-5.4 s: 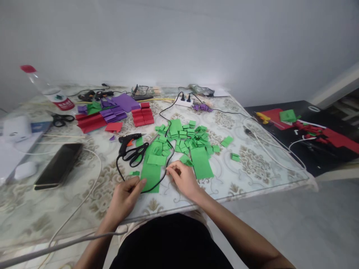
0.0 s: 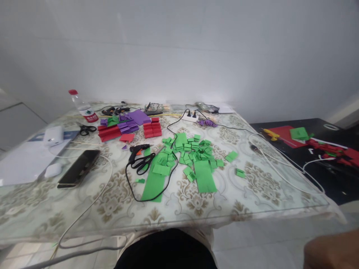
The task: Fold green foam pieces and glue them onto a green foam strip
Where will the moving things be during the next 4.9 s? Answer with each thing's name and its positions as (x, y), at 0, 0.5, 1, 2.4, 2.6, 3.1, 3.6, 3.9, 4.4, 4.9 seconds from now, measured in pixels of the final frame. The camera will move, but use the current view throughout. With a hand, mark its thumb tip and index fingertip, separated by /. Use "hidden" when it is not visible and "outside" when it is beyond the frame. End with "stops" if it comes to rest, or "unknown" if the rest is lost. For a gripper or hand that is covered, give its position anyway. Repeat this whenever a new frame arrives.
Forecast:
row of folded green foam pieces: (162, 166) (162, 166) (162, 169) (167, 179) (166, 180) (165, 180) (165, 179) (165, 176) (163, 172) (164, 173)

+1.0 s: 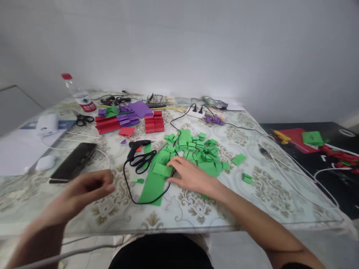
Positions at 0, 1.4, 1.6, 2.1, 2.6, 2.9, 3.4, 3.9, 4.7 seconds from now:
row of folded green foam pieces: (163, 166) (167, 177) (166, 178) (165, 177) (165, 177) (165, 173) stops
right hand: (170, 180)/(168, 169) (167, 166)/(168, 163) (170, 162)/(171, 164) (178, 154)/(178, 158) (184, 148)/(186, 152) (177, 156)/(179, 159) (176, 163)/(177, 171) (182, 153)/(181, 151) (184, 148)/(181, 150)

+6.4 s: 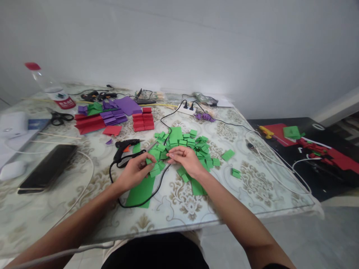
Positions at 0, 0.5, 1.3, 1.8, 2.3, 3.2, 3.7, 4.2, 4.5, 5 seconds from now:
long green foam strip: (142, 185) (142, 185) (142, 185) (142, 185) (142, 185) (142, 185) (142, 185) (145, 184) (147, 183) (157, 164)
left hand: (155, 164)/(155, 163) (155, 165)/(155, 164) (154, 165)/(154, 165) (154, 166)/(155, 166) (154, 165)/(155, 165) (154, 165)/(154, 165) (151, 164)/(153, 165) (153, 177)/(156, 178) (154, 180)/(156, 182) (152, 173)/(155, 174)
right hand: (169, 155)/(169, 152) (172, 158)/(167, 151) (169, 159)/(171, 150) (170, 158)/(171, 152) (169, 158)/(172, 151) (173, 157)/(173, 150) (165, 160)/(163, 158) (159, 166)/(155, 165) (159, 166)/(154, 167) (168, 155)/(166, 155)

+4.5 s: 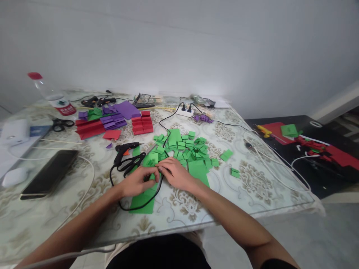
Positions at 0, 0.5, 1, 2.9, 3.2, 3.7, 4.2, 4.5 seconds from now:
long green foam strip: (147, 185) (156, 166) (173, 147) (149, 184) (147, 185) (144, 192) (147, 190) (139, 191)
left hand: (154, 182)/(156, 184) (152, 175)/(155, 176) (154, 171)/(156, 160) (150, 159)/(154, 160) (154, 164)/(157, 164) (158, 167)/(160, 171) unknown
right hand: (158, 168)/(154, 169) (167, 157)/(165, 157) (181, 146)/(186, 142) (158, 168)/(163, 164) (156, 170)/(163, 165) (158, 168)/(161, 161) (160, 165)/(161, 163) (161, 165)/(162, 163)

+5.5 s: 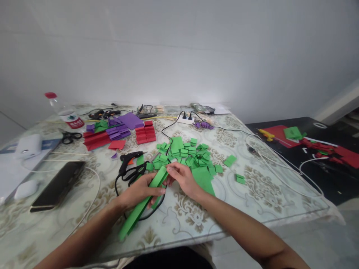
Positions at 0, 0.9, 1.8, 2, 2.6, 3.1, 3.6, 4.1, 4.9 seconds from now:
long green foam strip: (144, 202) (143, 199) (141, 203) (140, 208) (139, 209) (139, 209) (139, 211) (139, 212) (136, 212)
left hand: (168, 190)/(166, 186) (156, 165)/(165, 186) (163, 175)/(161, 183) (163, 176)/(161, 183) (162, 174)/(159, 180) (161, 173)/(158, 180) (163, 177)/(160, 180) (162, 180)/(158, 182) (161, 179)/(157, 181)
right hand: (166, 168)/(165, 172) (162, 174)/(165, 171) (162, 174)/(164, 169) (161, 176)/(163, 171) (160, 179)/(161, 171) stops

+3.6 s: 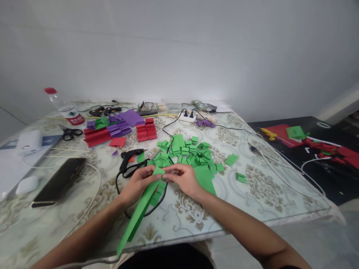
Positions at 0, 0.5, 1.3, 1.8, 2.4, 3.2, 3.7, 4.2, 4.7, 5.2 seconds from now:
long green foam strip: (140, 208) (140, 209) (137, 210) (138, 210) (139, 210) (140, 211) (142, 212) (142, 213) (154, 183) (158, 159)
left hand: (164, 175)/(161, 178) (163, 178)/(159, 180) (163, 177)/(158, 179) (163, 178)/(158, 181) (163, 177)/(160, 180) (163, 178)/(160, 182) (160, 170)/(157, 180) (162, 173)/(160, 181) (161, 173)/(157, 178) (136, 152)/(131, 155)
right hand: (161, 176)/(162, 171) (161, 178)/(162, 173) (162, 177)/(162, 173) (162, 178)/(162, 174) (162, 177)/(162, 173) (162, 175)/(165, 177) (165, 175)/(165, 176) (163, 176)/(165, 179) (175, 160)/(176, 164) (182, 164)/(186, 166)

